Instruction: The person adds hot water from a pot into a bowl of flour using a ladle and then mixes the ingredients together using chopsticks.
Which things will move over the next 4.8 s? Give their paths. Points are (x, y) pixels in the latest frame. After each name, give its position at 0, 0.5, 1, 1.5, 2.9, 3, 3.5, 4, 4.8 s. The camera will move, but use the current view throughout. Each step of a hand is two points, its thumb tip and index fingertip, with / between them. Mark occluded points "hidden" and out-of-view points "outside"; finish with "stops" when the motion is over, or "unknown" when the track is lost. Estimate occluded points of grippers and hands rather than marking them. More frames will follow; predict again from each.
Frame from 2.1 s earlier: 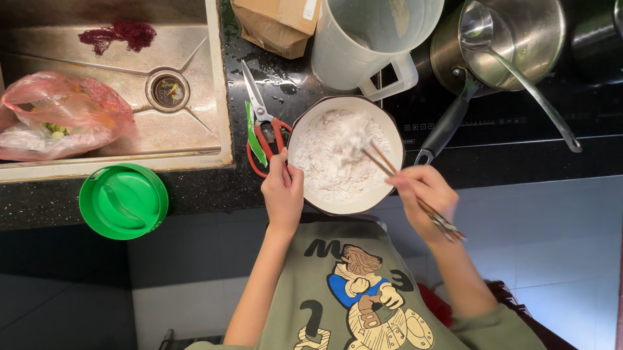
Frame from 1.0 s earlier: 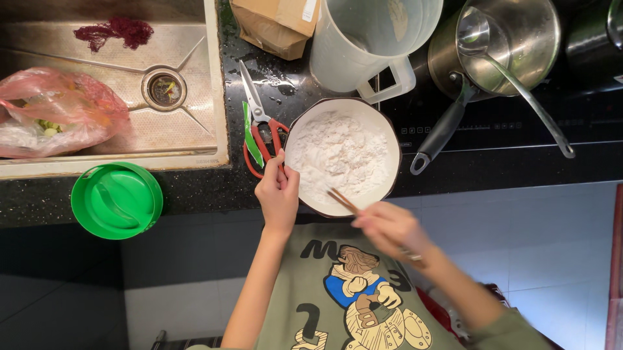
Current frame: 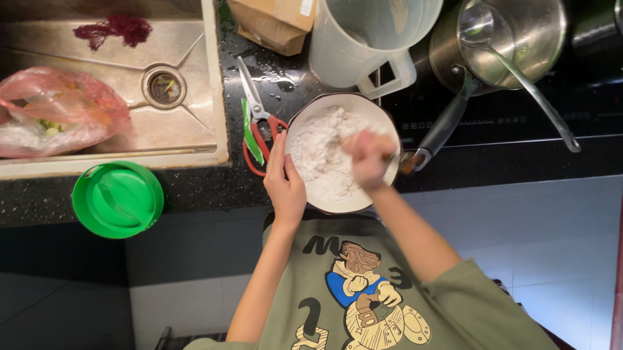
brown wooden chopstick: (378, 154) (392, 163) (419, 172) (387, 185) (365, 161) (369, 145) (419, 160) (363, 178) (380, 185)
brown wooden chopstick: (376, 157) (390, 167) (417, 176) (385, 192) (363, 166) (367, 149) (416, 164) (360, 180) (378, 188)
right hand: (366, 132)/(370, 155) (378, 146)/(380, 169) (409, 156)/(411, 180) (375, 176)/(382, 198) (353, 142)/(355, 172) (361, 116)/(361, 150) (419, 132)/(415, 164) (353, 162)/(356, 179) (368, 165)/(372, 184)

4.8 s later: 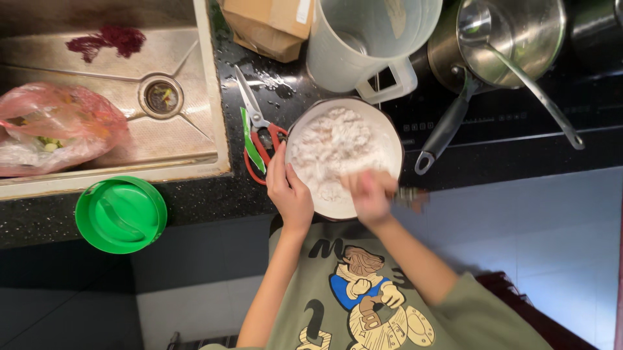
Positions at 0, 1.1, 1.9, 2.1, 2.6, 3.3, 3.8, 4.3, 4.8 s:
brown wooden chopstick: (382, 189) (393, 196) (376, 175) (408, 184) (441, 179) (432, 166) (367, 199) (363, 163) (411, 178)
brown wooden chopstick: (380, 192) (390, 200) (372, 178) (405, 189) (437, 183) (428, 171) (364, 202) (361, 166) (409, 182)
right hand: (369, 170)/(373, 188) (382, 187)/(391, 197) (364, 162)/(369, 179) (413, 168)/(406, 191) (465, 161)/(438, 186) (427, 147)/(420, 174) (354, 191)/(361, 202) (344, 151)/(351, 166) (394, 175)/(400, 194)

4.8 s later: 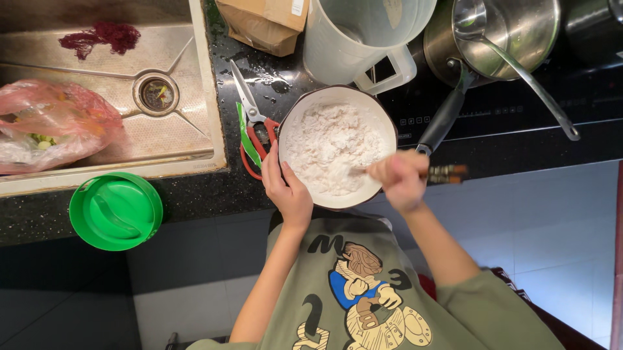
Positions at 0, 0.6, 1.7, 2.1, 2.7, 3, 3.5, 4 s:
brown wooden chopstick: (409, 172) (392, 194) (365, 186) (463, 183) (374, 203) (380, 202) (385, 202) (359, 205)
brown wooden chopstick: (407, 176) (390, 197) (357, 184) (266, 170) (284, 170) (280, 177) (249, 180) (270, 177)
left hand: (284, 163)/(275, 143) (285, 162)/(276, 142) (363, 191)/(363, 181) (251, 172)/(255, 165) (273, 176)/(271, 171) (262, 182)/(258, 181) (234, 186)/(230, 185) (257, 181)/(250, 182)
right hand: (392, 169)/(398, 188) (379, 191)/(393, 201) (354, 197)/(354, 166) (466, 166)/(447, 163) (372, 205)/(369, 195) (377, 207)/(374, 202) (378, 206)/(374, 200) (359, 217)/(356, 212)

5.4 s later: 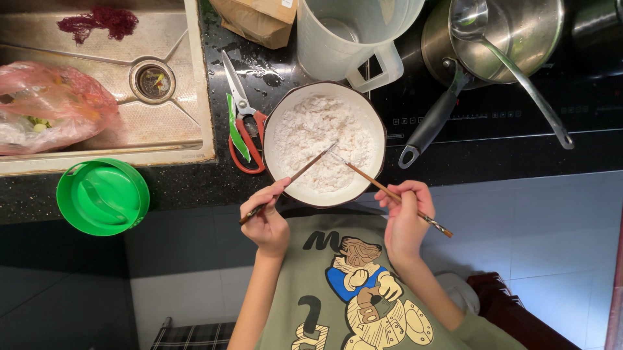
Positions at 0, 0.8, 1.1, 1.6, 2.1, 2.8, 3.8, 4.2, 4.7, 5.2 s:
brown wooden chopstick: (397, 198) (383, 185) (413, 166) (361, 203) (350, 184) (341, 191) (405, 197) (396, 172) (378, 197) (352, 188)
brown wooden chopstick: (286, 185) (379, 188) (410, 170) (359, 207) (348, 188) (338, 194) (403, 199) (394, 175) (374, 201) (349, 191)
left hand: (271, 196)/(267, 195) (342, 212)/(323, 183) (269, 160)/(258, 140) (265, 163)/(260, 143) (268, 165)/(261, 144) (267, 165)/(261, 146) (267, 163)/(263, 144) (268, 162)/(263, 143) (265, 163)/(261, 144) (321, 187)/(289, 154)
right hand: (405, 186)/(401, 185) (374, 179)/(369, 174) (411, 152)/(397, 151) (355, 205)/(348, 202) (346, 181)/(339, 177) (334, 197)/(329, 183) (388, 187)/(382, 194) (393, 156)/(373, 168) (366, 201)/(357, 195) (342, 180)/(337, 174)

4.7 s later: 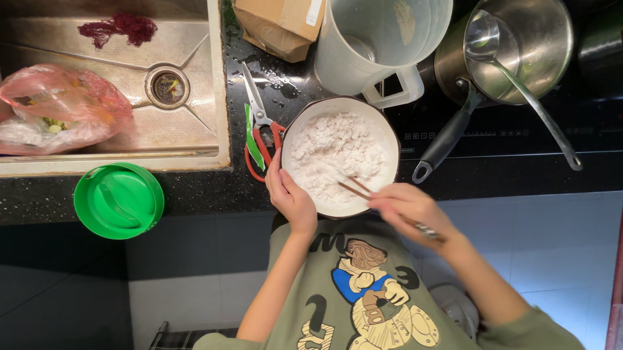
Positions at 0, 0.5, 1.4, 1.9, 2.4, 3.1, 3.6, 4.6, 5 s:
brown wooden chopstick: (393, 209) (369, 199) (419, 171) (424, 162) (425, 164) (421, 167) (387, 190) (306, 207) (361, 202)
brown wooden chopstick: (389, 213) (365, 202) (420, 177) (426, 170) (428, 171) (423, 174) (388, 195) (302, 202) (359, 198)
long steel ladle: (518, 87) (518, 87) (518, 87) (526, 103) (546, 107) (521, 123) (556, 160) (410, 214) (473, 192)
left hand: (283, 171)/(280, 152) (341, 197)/(313, 164) (459, 165)/(452, 165) (459, 150)/(451, 153) (464, 151)/(458, 154) (457, 156)/(451, 160) (396, 167)/(395, 158) (296, 191)/(306, 182) (364, 179)/(372, 170)
right hand: (381, 212)/(372, 206) (359, 191)/(354, 185) (561, 144)/(533, 146) (581, 126)/(560, 114) (565, 135)/(560, 126) (576, 152)/(569, 138) outside (446, 273)/(431, 255) (562, 229)/(554, 223)

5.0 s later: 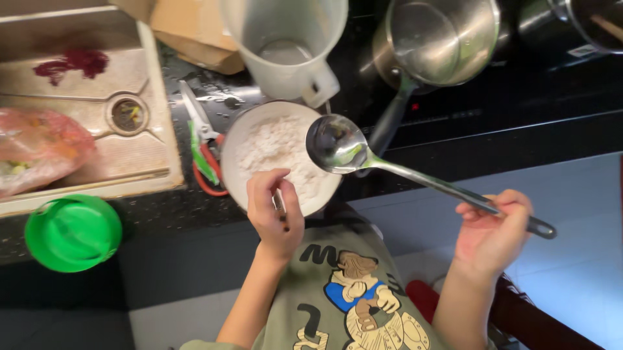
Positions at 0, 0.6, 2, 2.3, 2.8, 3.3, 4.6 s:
brown wooden chopstick: (279, 206) (343, 165) (304, 198) (246, 217) (225, 217) (304, 183) (316, 185)
brown wooden chopstick: (276, 202) (345, 167) (306, 202) (243, 215) (221, 214) (305, 187) (316, 189)
long steel ladle: (419, 178) (502, 100) (473, 138) (404, 190) (340, 207) (462, 163) (436, 78)
left hand: (282, 183)/(284, 172) (376, 138)/(375, 136) (309, 173)/(315, 168) (237, 201)/(246, 192) (207, 206)/(218, 198) (315, 156)/(320, 153) (356, 177)/(352, 164)
right hand: (509, 204)/(499, 199) (537, 130)/(527, 130) (565, 183)/(557, 177) (494, 213)/(476, 215) (374, 243)/(369, 240) (561, 211)/(543, 214) (411, 144)/(420, 143)

